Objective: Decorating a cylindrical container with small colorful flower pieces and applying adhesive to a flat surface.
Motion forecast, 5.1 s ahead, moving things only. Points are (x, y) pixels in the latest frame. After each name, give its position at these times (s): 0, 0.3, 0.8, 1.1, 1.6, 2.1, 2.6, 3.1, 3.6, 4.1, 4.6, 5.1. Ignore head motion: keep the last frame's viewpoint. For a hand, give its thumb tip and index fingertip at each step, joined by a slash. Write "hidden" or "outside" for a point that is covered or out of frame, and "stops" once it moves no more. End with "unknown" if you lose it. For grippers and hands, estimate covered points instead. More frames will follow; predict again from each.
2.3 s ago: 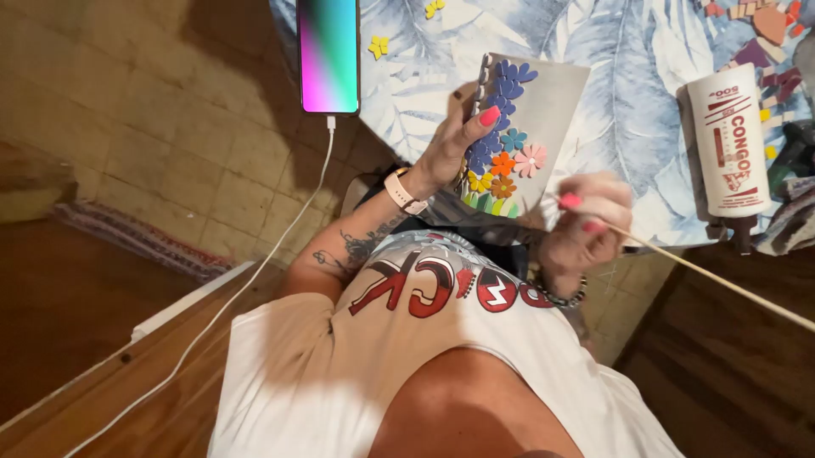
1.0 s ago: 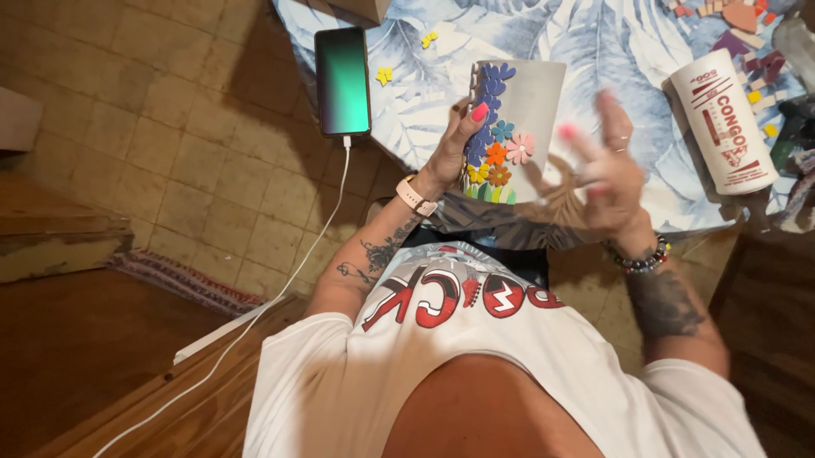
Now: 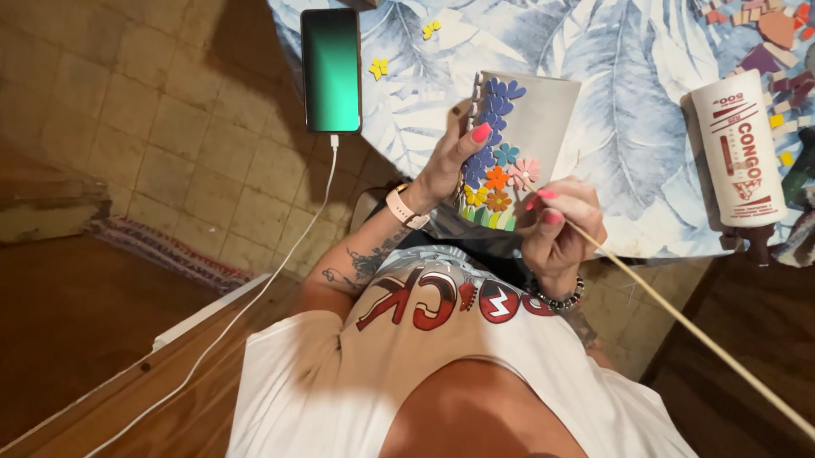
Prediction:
long thin wooden skewer: (669, 308) (643, 320) (624, 316) (625, 315) (662, 309) (651, 307) (635, 306) (668, 297) (649, 308) (675, 288) (661, 313) (665, 260)
left hand: (484, 134)/(483, 96) (484, 134)/(490, 94) (485, 129)/(495, 96) (489, 127)/(500, 98) (477, 127)/(498, 107) (481, 130)/(499, 104) (481, 129)/(504, 102) (482, 130)/(506, 101) (489, 132)/(506, 99) (494, 134)/(511, 103) (490, 133)/(506, 102) (487, 124)/(497, 99)
right hand: (555, 215)/(545, 195) (532, 215)/(529, 195) (527, 217)/(526, 195) (527, 217)/(525, 195) (559, 220)/(546, 198) (546, 214)/(541, 196) (542, 215)/(538, 197) (565, 212)/(552, 194) (546, 210)/(539, 191) (566, 214)/(552, 201) (548, 216)/(539, 199) (575, 213)/(553, 200)

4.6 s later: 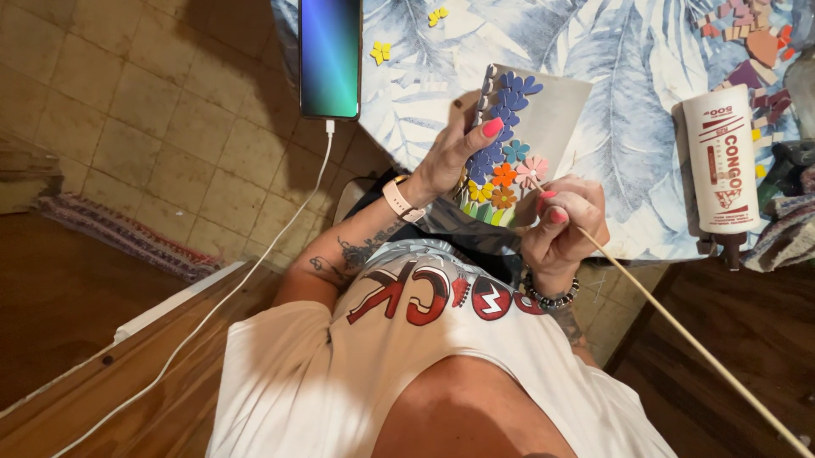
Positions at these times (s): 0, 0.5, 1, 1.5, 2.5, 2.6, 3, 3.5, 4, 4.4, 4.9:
gray cylindrical container with flower mosaic: (523, 145) (523, 145) (510, 147) stops
long thin wooden skewer: (667, 316) (671, 265) (658, 286) (654, 285) (649, 307) (645, 317) (663, 254) (663, 279) (654, 311) (660, 278) (659, 277)
left hand: (502, 128)/(513, 98) (495, 119)/(501, 94) (468, 120)/(483, 86) (468, 123)/(482, 91) (472, 122)/(485, 90) (467, 121)/(482, 88) (468, 123)/(483, 92) (471, 121)/(492, 89) stops
right hand: (560, 216)/(548, 199) (585, 214)/(561, 200) (565, 217)/(547, 200) (553, 216)/(537, 202) (556, 213)/(542, 199) (549, 214)/(539, 198) (597, 215)/(571, 203) (577, 213)/(556, 201) (562, 212)/(547, 198) (566, 216)/(545, 202) (567, 216)/(546, 202)

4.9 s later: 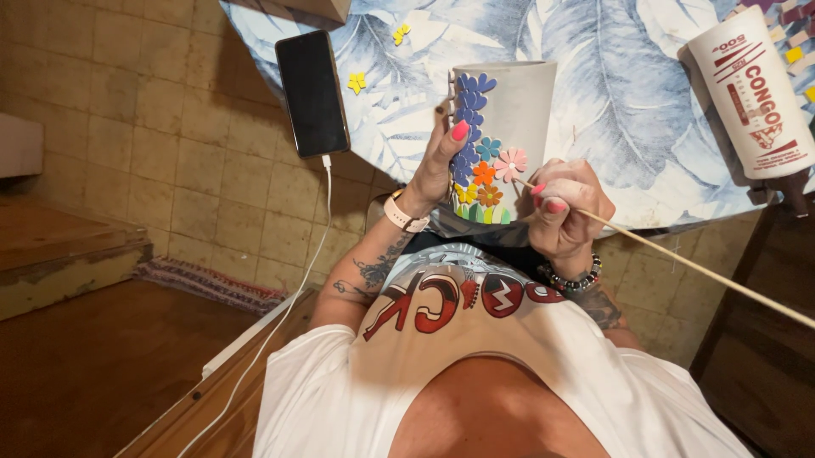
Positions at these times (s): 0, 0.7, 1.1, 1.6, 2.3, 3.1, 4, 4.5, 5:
long thin wooden skewer: (666, 252) (666, 259) (664, 258) (665, 260) (682, 179) (672, 172) (689, 181) (686, 179) (642, 298)
left hand: (450, 126)/(470, 88) (448, 125)/(467, 90) (448, 124)/(468, 88) (449, 128)/(469, 89) (459, 128)/(470, 89) (466, 128)/(476, 89) (459, 127)/(487, 92) (458, 126)/(483, 94) (454, 138)/(463, 114)
right hand: (553, 206)/(535, 194) (553, 206)/(538, 193) (550, 211)/(535, 198) (549, 210)/(536, 197) (579, 166)/(556, 160) (568, 156)/(545, 152) (596, 164)/(565, 163) (593, 161)/(563, 164) (541, 224)/(533, 201)

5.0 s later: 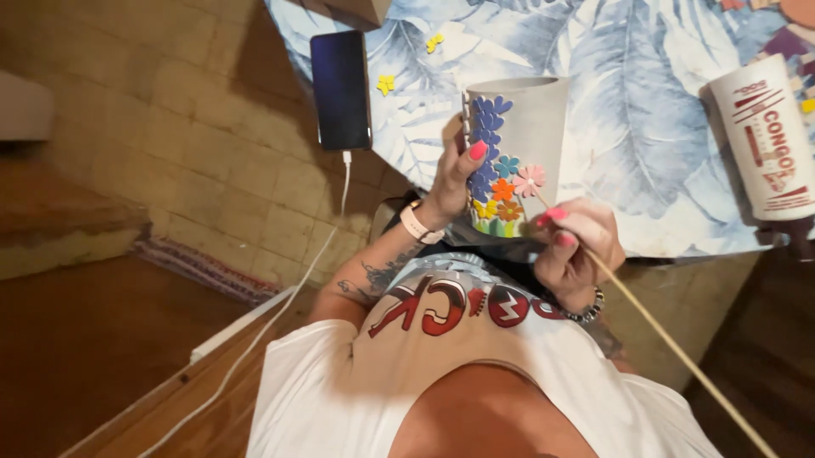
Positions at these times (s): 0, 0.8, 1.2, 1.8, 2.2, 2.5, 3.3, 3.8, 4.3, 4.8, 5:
gray cylindrical container with flower mosaic: (514, 156) (491, 160) (496, 158) (495, 154) (500, 152) (503, 148) (518, 157) (525, 147) (524, 152) (524, 149) (514, 158)
long thin wooden skewer: (653, 321) (571, 336) (571, 333) (573, 327) (664, 291) (711, 300) (709, 353) (678, 346) (670, 355) (683, 349) (688, 337)
left hand: (475, 149)/(485, 127) (438, 158)/(448, 130) (441, 157)/(449, 125) (440, 154)/(448, 127) (460, 149)/(458, 114) (466, 141)/(465, 117) (483, 153)/(501, 116) (478, 155)/(495, 117) (482, 156)/(496, 112) (477, 158)/(488, 114) (477, 163)/(501, 116)
right hand: (559, 239)/(552, 216) (512, 232)/(519, 230) (514, 226)/(523, 224) (517, 217)/(523, 215) (606, 237)/(601, 231) (631, 224)/(617, 212) (560, 246)/(553, 231) (537, 230)/(537, 218) (530, 229)/(531, 220) (539, 233)/(536, 221) (549, 233)/(543, 222)

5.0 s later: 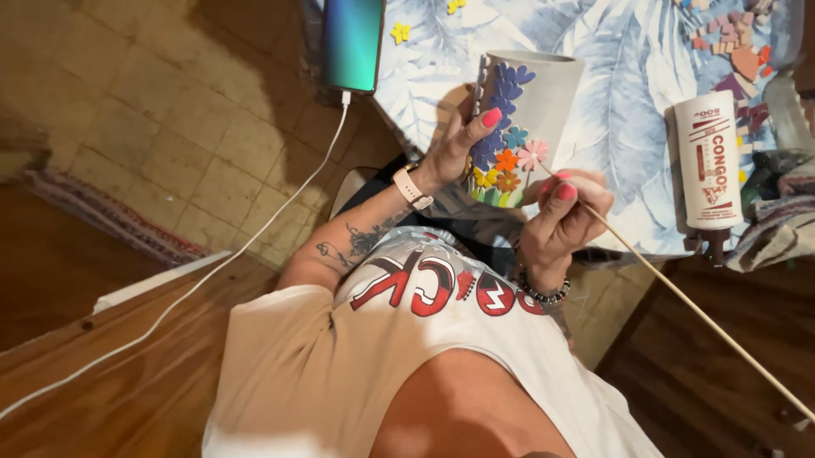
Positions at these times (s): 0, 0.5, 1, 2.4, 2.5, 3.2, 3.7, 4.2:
long thin wooden skewer: (675, 290) (673, 309) (678, 292) (627, 172) (606, 190) (666, 271) (666, 268) (667, 279)
left hand: (491, 123)/(514, 87) (483, 123)/(500, 86) (493, 120)/(509, 85) (492, 111)/(507, 103) (494, 109)/(505, 102) (491, 110)/(506, 94) (478, 113)/(482, 88) (483, 113)/(490, 90)
right hand: (564, 189)/(554, 182) (556, 189)/(550, 179) (569, 191)/(559, 181) (604, 174)/(587, 188) (615, 188)/(593, 198) (574, 200)/(565, 192) stops

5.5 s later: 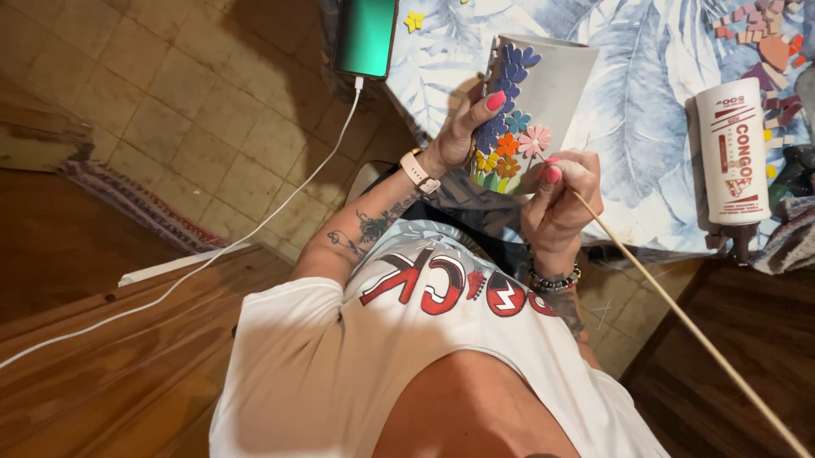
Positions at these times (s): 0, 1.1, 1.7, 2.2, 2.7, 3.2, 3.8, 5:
gray cylindrical container with flower mosaic: (532, 114) (533, 116) outside outside outside (659, 50) (746, 94) (744, 70)
long thin wooden skewer: (666, 299) (693, 219) (703, 200) (697, 174) (712, 133) hidden hidden hidden
left hand: (500, 100)/(520, 83) (502, 104)/(513, 96) outside outside outside (651, 8)/outside outside (648, 184)/(659, 89)
right hand: (555, 169)/(552, 171) (603, 164)/(588, 165) (618, 165)/(604, 177) (598, 162)/(587, 174) (686, 154)/(662, 182) outside (776, 118)/(760, 78) (793, 115)/(773, 59)

